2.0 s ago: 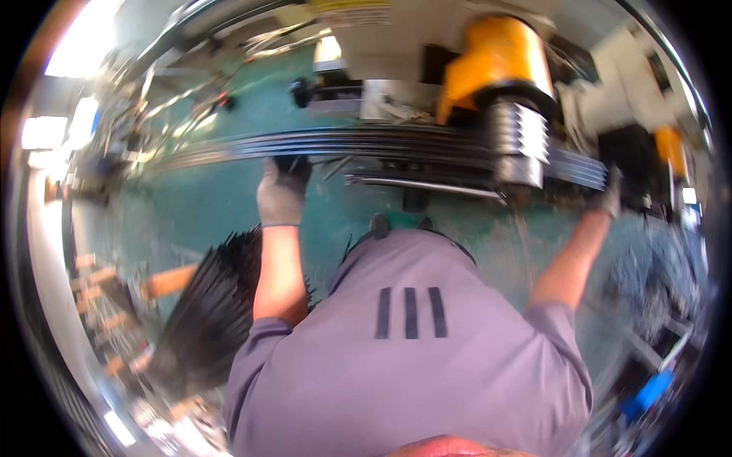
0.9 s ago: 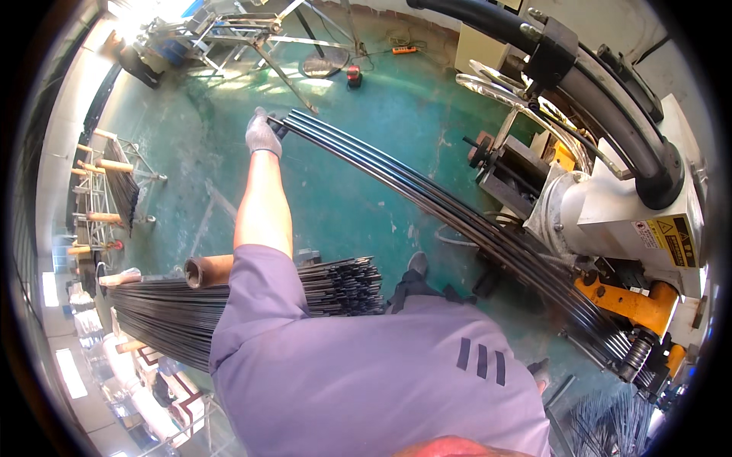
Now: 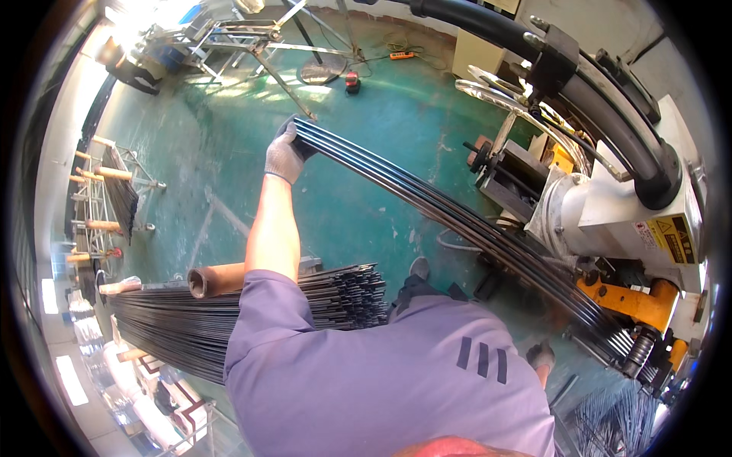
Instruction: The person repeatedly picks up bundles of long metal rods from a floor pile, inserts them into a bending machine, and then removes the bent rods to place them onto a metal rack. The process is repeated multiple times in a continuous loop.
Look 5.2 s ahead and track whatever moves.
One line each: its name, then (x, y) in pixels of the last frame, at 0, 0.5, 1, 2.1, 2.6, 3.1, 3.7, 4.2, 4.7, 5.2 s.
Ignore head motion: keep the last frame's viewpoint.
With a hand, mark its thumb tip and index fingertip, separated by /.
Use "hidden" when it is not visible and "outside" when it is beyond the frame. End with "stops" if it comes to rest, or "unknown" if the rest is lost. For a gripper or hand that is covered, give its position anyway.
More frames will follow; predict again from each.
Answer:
bundle of long dark metal rods: (592, 318) (629, 336) (616, 339) (616, 339) (616, 339) (635, 337) (635, 339) (635, 334) (641, 349) (642, 350)
left hand: (291, 124)/(302, 117) (276, 122)/(290, 115) (471, 285)/(475, 283) (554, 339)/(550, 336) (535, 320)/(531, 316) (525, 312)/(530, 313) (550, 282)/(546, 263) (684, 274)/(699, 228) unknown
right hand: (545, 339)/(540, 343) (538, 342)/(533, 345) (537, 370)/(530, 375) (590, 362)/(585, 363) (623, 367)/(622, 358) (655, 351)/(654, 350) stops

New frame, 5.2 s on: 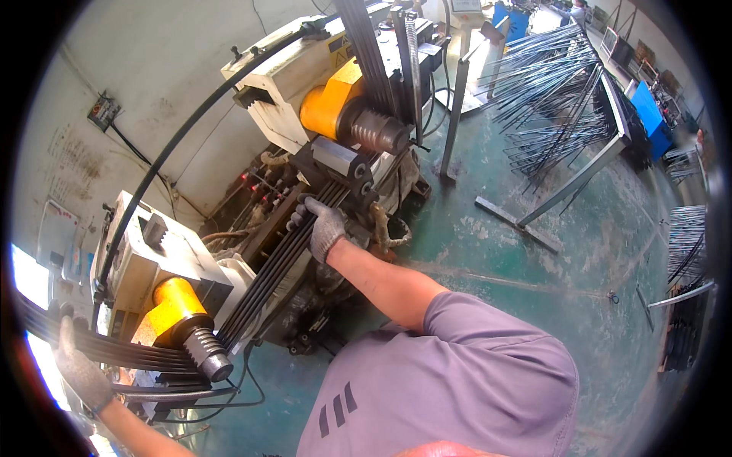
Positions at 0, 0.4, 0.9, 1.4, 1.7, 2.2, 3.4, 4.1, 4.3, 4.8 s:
bundle of long dark metal rods: (284, 257) (284, 257) (284, 257) (290, 261) (292, 262) (299, 254) (522, 259) (629, 153) (616, 144) (636, 119)
left hand: (63, 321)/(62, 303) (65, 321)/(64, 305) (65, 323)/(63, 304) (65, 338)/(62, 322) (73, 348)/(69, 331) (72, 352)/(67, 338) (268, 456)/(258, 447) (523, 275)/(524, 273) (534, 241)/(529, 239) (546, 244)/(539, 242)
right hand: (307, 198)/(303, 198) (307, 197)/(303, 198) (307, 197)/(303, 198) (312, 206)/(307, 207) (311, 208)/(308, 210) (309, 213)/(307, 214) (522, 207)/(516, 215) (622, 140)/(620, 146) (612, 138)/(613, 143) (606, 146)/(613, 147)

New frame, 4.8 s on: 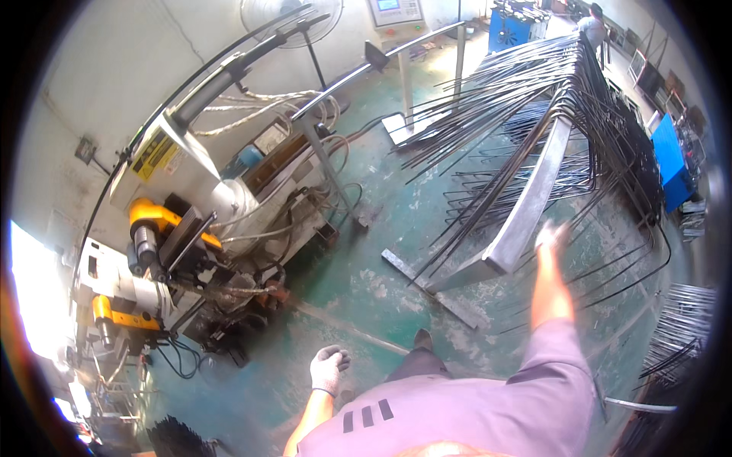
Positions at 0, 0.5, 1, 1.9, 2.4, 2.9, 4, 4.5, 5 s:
bundle of long dark metal rods: hidden hidden hidden hidden hidden outside outside outside (160, 439)
left hand: (337, 355)/(337, 348) (280, 436)/(278, 431) outside outside outside outside outside outside (134, 456)/(134, 455)
right hand: (549, 222)/(565, 225) (379, 351)/(385, 345) (300, 365)/(305, 364) outside outside outside (168, 420)/(168, 415) (182, 419)/(180, 418) (205, 374)/(200, 367)

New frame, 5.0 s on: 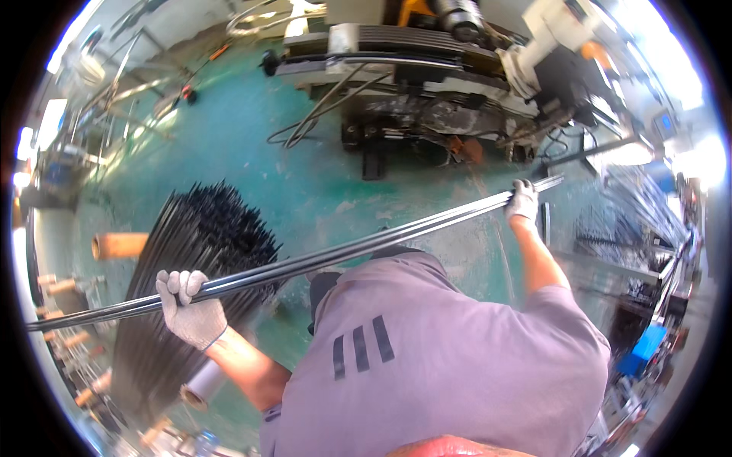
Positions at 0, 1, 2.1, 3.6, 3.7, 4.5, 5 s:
bundle of long dark metal rods: (337, 255) (456, 62) (505, 53) (497, 59) (496, 57) (405, 41) (172, 5)
left hand: (157, 285)/(163, 280) (227, 31)/(238, 25) (280, 48)/(293, 49) (266, 55)/(284, 51) (267, 55)/(285, 50) (140, 117)/(148, 110) (124, 121)/(125, 117)
right hand: (511, 197)/(513, 186) (539, 101)/(533, 102) (550, 79)/(545, 89) (551, 83)/(542, 86) (546, 82)/(538, 85) (523, 132)/(530, 132) (465, 166)/(461, 171)

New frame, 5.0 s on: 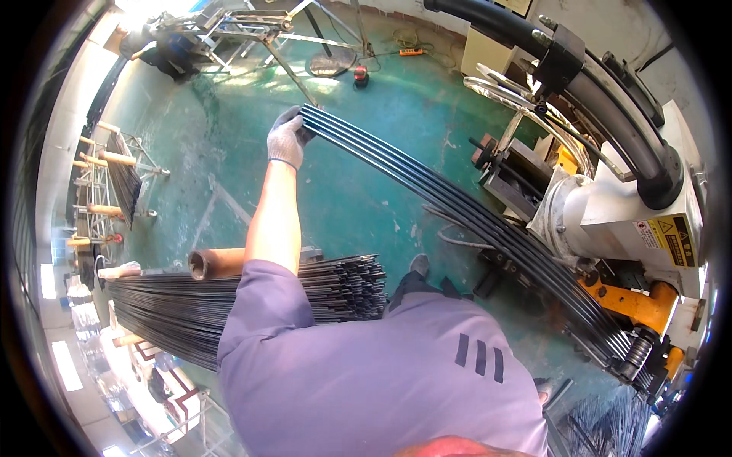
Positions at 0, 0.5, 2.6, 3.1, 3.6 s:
bundle of long dark metal rods: (595, 323) (599, 323) (642, 367) (642, 367) (640, 356)
left hand: (298, 117)/(300, 108) (304, 112)/(312, 103) (545, 329)/(539, 326) (536, 315)/(533, 314) (526, 309)/(524, 307)
right hand: (551, 371)/(545, 368) (553, 373)/(546, 371) (576, 363)/(575, 359) (627, 377)/(625, 369) (653, 360)/(653, 356)

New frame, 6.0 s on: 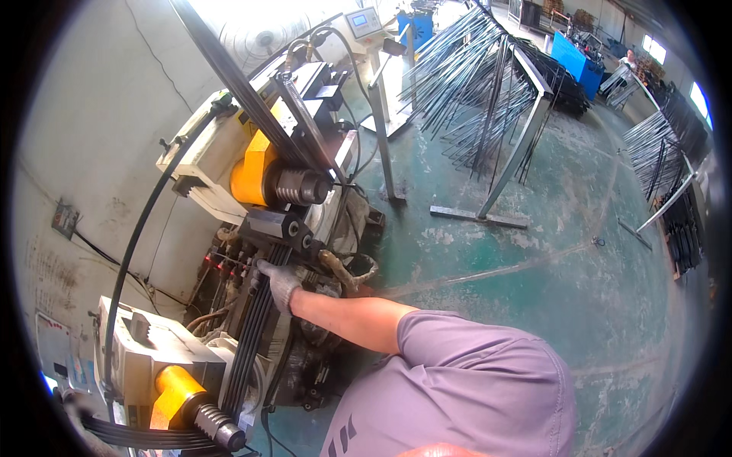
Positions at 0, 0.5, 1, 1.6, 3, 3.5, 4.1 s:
bundle of long dark metal rods: (256, 320) (254, 319) (262, 329) (266, 320) (346, 314) (516, 187) (565, 115)
right hand: (259, 260)/(255, 266) (258, 260)/(256, 266) (266, 264)/(263, 270) (266, 272)/(267, 277) (341, 292)/(341, 289) (512, 168)/(511, 171) (550, 101)/(554, 106)

